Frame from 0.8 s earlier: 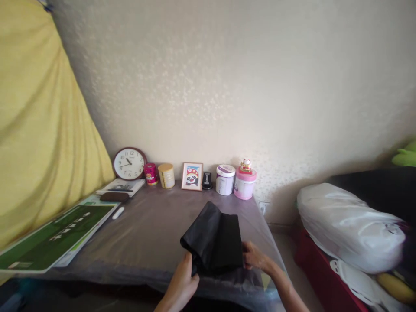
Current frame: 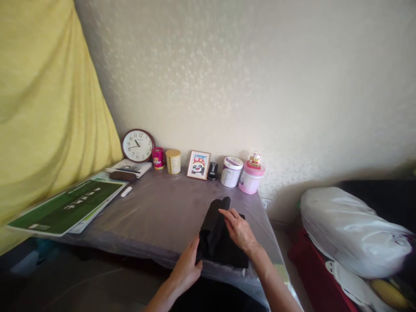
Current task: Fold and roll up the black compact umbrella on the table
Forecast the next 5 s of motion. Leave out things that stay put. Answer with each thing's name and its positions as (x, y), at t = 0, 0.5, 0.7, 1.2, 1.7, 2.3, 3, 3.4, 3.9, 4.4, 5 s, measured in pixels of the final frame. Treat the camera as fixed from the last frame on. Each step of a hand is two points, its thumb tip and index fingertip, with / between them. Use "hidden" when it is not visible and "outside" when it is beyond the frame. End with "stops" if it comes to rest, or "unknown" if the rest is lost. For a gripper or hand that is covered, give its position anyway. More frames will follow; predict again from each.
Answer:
left hand: (200, 261)/(201, 233) (197, 268)/(203, 237) (197, 271)/(205, 240) (203, 265)/(213, 236) (201, 267)/(212, 234) (199, 256)/(211, 234) (200, 269)/(211, 234) (201, 269)/(211, 234) (201, 271)/(211, 234) (204, 273)/(210, 240) (203, 261)/(207, 237)
right hand: (228, 219)/(219, 211) (213, 209)/(207, 207) (207, 212)/(202, 212) (205, 214)/(202, 215) (209, 215)/(206, 217) (209, 221)/(205, 222) (247, 223)/(244, 223) (246, 231)/(245, 233) (240, 225)/(238, 230) (216, 211)/(216, 211) (208, 214)/(205, 216)

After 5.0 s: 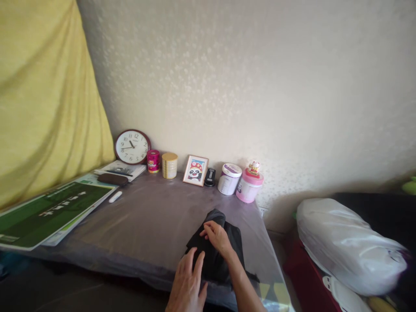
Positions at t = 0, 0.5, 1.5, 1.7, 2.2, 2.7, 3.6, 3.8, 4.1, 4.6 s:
left hand: (198, 280)/(203, 252) (206, 269)/(209, 261) (195, 280)/(206, 247) (196, 279)/(205, 247) (196, 281)/(204, 244) (196, 284)/(203, 245) (194, 280)/(196, 250) (199, 272)/(201, 251) (203, 270)/(208, 257) (200, 275)/(207, 245)
right hand: (205, 225)/(202, 227) (204, 229)/(198, 231) (206, 228)/(202, 231) (213, 218)/(209, 217) (245, 238)/(241, 239) (230, 224)/(228, 228) (208, 219)/(209, 217) (206, 223)/(204, 221) (205, 226)/(200, 225) (205, 234)/(200, 234)

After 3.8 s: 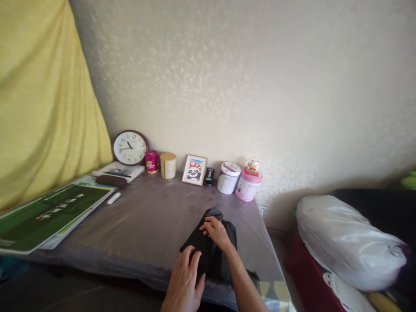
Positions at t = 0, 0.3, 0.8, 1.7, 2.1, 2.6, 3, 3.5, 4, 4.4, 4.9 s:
left hand: (198, 272)/(200, 251) (202, 270)/(207, 257) (199, 274)/(207, 245) (199, 275)/(206, 244) (196, 282)/(205, 243) (194, 277)/(203, 240) (194, 278)/(203, 241) (196, 283)/(204, 243) (193, 280)/(199, 251) (201, 271)/(205, 251) (198, 277)/(206, 248)
right hand: (205, 222)/(203, 221) (204, 226)/(199, 225) (204, 234)/(199, 234) (215, 215)/(211, 212) (243, 232)/(240, 231) (235, 229)/(233, 236) (238, 227)/(236, 237) (216, 211)/(215, 212) (207, 214)/(206, 214) (204, 218)/(201, 221) (203, 223)/(198, 224)

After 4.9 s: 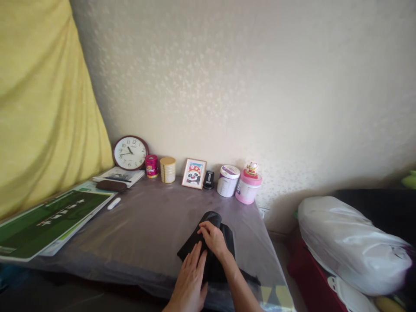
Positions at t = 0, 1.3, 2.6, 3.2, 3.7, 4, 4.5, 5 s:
black compact umbrella: (208, 248) (208, 247) (222, 260) (217, 251) (220, 254) (222, 255) (221, 257) (218, 254)
left hand: (199, 282)/(206, 253) (191, 291)/(200, 247) (194, 274)/(200, 257) (201, 281)/(200, 249) (200, 287)/(200, 247) (200, 287)/(200, 248) (200, 287)/(201, 247) (199, 290)/(198, 257)
right hand: (203, 227)/(198, 228) (218, 219)/(214, 215) unknown

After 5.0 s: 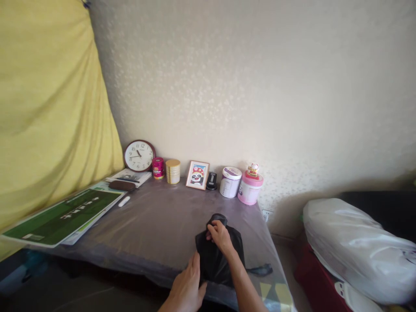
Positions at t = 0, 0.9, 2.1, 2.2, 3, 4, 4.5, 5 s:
left hand: (200, 282)/(199, 252) (197, 294)/(208, 248) (197, 287)/(207, 247) (198, 287)/(207, 247) (198, 290)/(207, 255) (207, 273)/(210, 247) stops
right hand: (209, 225)/(209, 224) (212, 226)/(206, 226) (237, 236)/(237, 237) (236, 236)/(235, 236) (214, 221)/(214, 220) (206, 230)/(202, 229) (211, 227)/(205, 227) (243, 228)/(239, 226)

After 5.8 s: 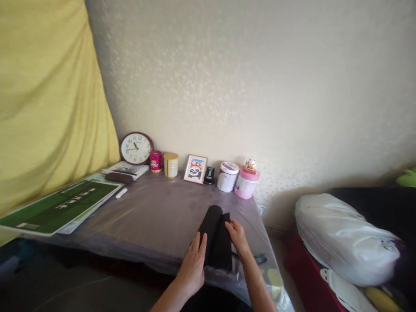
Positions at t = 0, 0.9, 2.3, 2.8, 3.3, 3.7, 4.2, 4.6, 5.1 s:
left hand: (196, 269)/(205, 235) (195, 269)/(198, 233) (191, 271)/(200, 235) (193, 264)/(201, 232) (194, 265)/(200, 232) (194, 266)/(199, 232) (192, 265)/(197, 233) (191, 265)/(199, 230) (196, 263)/(204, 230)
right hand: (225, 222)/(224, 221) (206, 218)/(204, 221) (210, 211)/(205, 210) (237, 229)/(232, 226) (224, 230)/(225, 226) (209, 220)/(210, 215) (207, 219)/(203, 221) (203, 229)/(199, 222) (203, 230)/(200, 223)

